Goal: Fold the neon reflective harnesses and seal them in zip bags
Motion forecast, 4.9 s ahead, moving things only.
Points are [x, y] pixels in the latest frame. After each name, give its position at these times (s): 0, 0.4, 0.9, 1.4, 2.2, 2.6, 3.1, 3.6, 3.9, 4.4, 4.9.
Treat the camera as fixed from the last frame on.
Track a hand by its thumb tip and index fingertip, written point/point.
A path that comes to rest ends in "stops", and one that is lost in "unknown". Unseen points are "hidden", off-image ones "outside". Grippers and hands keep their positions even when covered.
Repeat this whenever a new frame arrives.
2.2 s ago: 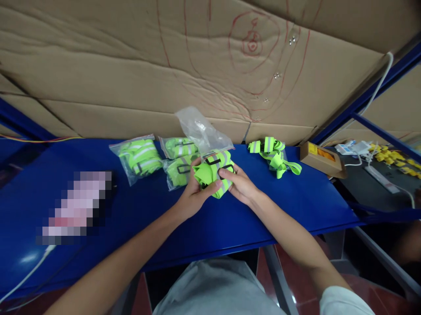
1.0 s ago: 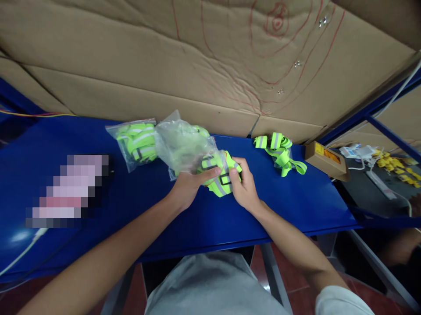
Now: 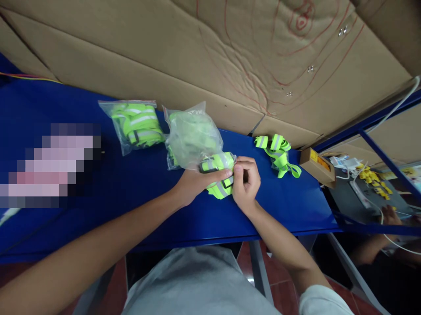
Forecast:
folded neon reflective harness: [218, 173] [227, 169] [225, 164] [227, 170] [217, 155] [221, 151] [230, 147] [228, 149] [228, 148] [233, 146] [217, 153]
clear plastic zip bag: [195, 138] [206, 134] [201, 137] [209, 140] [192, 125] [194, 120] [215, 113] [209, 115] [207, 114] [209, 114] [191, 125]
left hand: [232, 172]/[226, 159] [235, 172]/[233, 159] [221, 152]/[227, 153] [234, 171]/[235, 166] [224, 156]/[222, 147] [225, 156]/[227, 154] [218, 161]/[222, 156] [217, 159]/[221, 156] [214, 159]/[216, 160] [220, 165]/[218, 163] [225, 162]/[216, 147]
right hand: [238, 167]/[234, 171] [243, 157]/[244, 162] [229, 166]/[238, 151] [239, 168]/[240, 160] [221, 169]/[214, 166] [228, 162]/[220, 164] [238, 152]/[227, 156] [234, 152]/[225, 157] [234, 152]/[226, 155] [240, 151]/[229, 156] [226, 167]/[216, 169]

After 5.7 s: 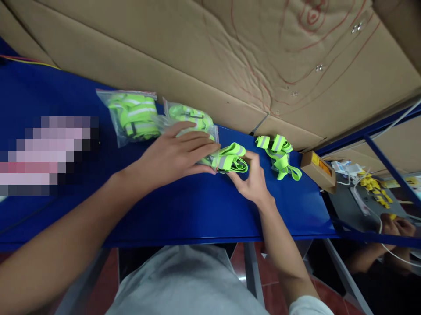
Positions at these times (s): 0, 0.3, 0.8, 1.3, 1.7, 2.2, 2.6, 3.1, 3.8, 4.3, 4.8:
folded neon reflective harness: [227, 158] [227, 167] [226, 174] [233, 180] [226, 172] [225, 164] [229, 160] [225, 156] [229, 158] [226, 173] [222, 181]
clear plastic zip bag: [184, 137] [199, 158] [208, 172] [216, 182] [211, 181] [207, 165] [213, 157] [212, 148] [215, 145] [220, 170] [219, 179]
left hand: [215, 172]/[223, 149] [218, 178]/[222, 157] [224, 186]/[224, 169] [238, 183]/[224, 181] [230, 176]/[227, 169] [221, 171]/[228, 152] [217, 170]/[229, 156] [218, 165]/[212, 167] [224, 177]/[221, 172] [226, 181]/[231, 164] [233, 180]/[228, 170]
right hand: [227, 173]/[234, 151] [222, 181]/[223, 160] [226, 183]/[229, 168] [235, 184]/[236, 171] [237, 170]/[236, 159] [234, 177]/[231, 166] [229, 170]/[238, 148] [223, 177]/[228, 169] [234, 167]/[243, 153] [228, 176]/[224, 169] [228, 180]/[226, 176]

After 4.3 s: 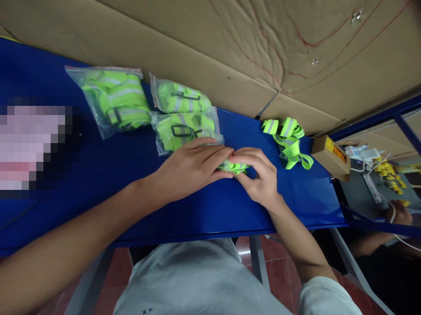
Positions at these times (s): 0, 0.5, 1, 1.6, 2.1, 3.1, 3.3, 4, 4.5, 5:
folded neon reflective harness: [230, 166] [226, 176] [219, 158] [216, 167] [215, 166] [217, 178] [209, 176] [214, 196] [214, 190] [210, 189]
clear plastic zip bag: [222, 163] [222, 174] [217, 160] [213, 166] [215, 166] [217, 176] [207, 168] [212, 200] [213, 193] [209, 189]
left hand: [230, 175]/[235, 155] [238, 176]/[232, 162] [230, 165]/[219, 137] [230, 163]/[217, 139] [227, 177]/[228, 146] [245, 171]/[243, 158] [240, 154]/[233, 133] [228, 195]/[230, 176] [217, 153]/[226, 161] [221, 162]/[222, 160]
right hand: [233, 169]/[228, 163] [233, 174]/[229, 171] [242, 158]/[241, 151] [230, 174]/[230, 145] [237, 182]/[236, 161] [239, 171]/[234, 172] [246, 169]/[228, 161] [256, 167]/[247, 158] [239, 170]/[234, 154] [240, 165]/[241, 166]

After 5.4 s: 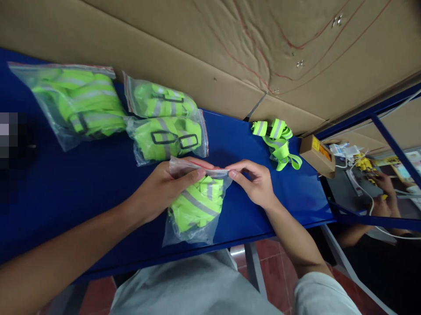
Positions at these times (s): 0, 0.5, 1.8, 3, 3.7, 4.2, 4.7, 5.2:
folded neon reflective harness: [197, 204] [198, 207] [204, 210] [209, 218] [210, 221] [211, 219] [207, 219] [209, 208]
clear plastic zip bag: [196, 202] [195, 205] [203, 208] [207, 217] [208, 223] [209, 220] [204, 234] [206, 223]
left hand: [209, 172]/[212, 171] [210, 172]/[211, 174] [210, 169]/[217, 173] [219, 189]/[223, 181] [215, 185]/[211, 187] [210, 180]/[211, 188] [211, 178]/[209, 184] [179, 160]/[187, 149]
right hand: [229, 174]/[226, 171] [228, 170]/[226, 173] [225, 180]/[229, 184] [219, 187]/[225, 189] [215, 189]/[216, 188] [216, 189]/[217, 186] [214, 183]/[214, 183] [217, 178]/[217, 179]

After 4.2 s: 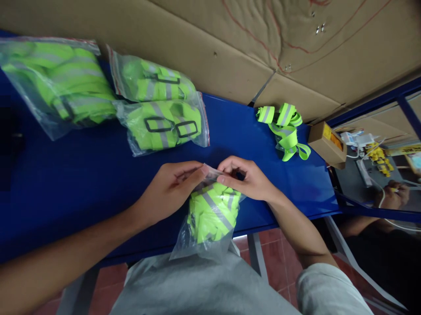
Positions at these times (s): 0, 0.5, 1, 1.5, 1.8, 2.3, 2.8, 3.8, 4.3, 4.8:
folded neon reflective harness: [213, 212] [209, 211] [212, 199] [211, 199] [212, 197] [219, 193] [206, 120] [277, 152] [277, 152] hidden
clear plastic zip bag: [210, 214] [206, 228] [208, 216] [206, 214] [206, 213] [223, 204] [209, 127] [247, 157] [247, 157] hidden
neon reflective harness with black buckle: [285, 129] [285, 129] [285, 129] [285, 129] [285, 129] [285, 129] [287, 129] [280, 138] [266, 85] [253, 153]
left hand: [211, 171]/[213, 180] [212, 169]/[211, 175] [175, 149]/[184, 137] outside outside [209, 212]/[202, 179] [207, 143]/[188, 107] [357, 96]/outside unknown
right hand: [217, 181]/[219, 177] [216, 175]/[216, 174] [219, 169]/[220, 170] [219, 170]/[220, 171] [219, 170]/[219, 172] [245, 152]/[236, 157] [271, 119]/[266, 109] [325, 121]/outside unknown

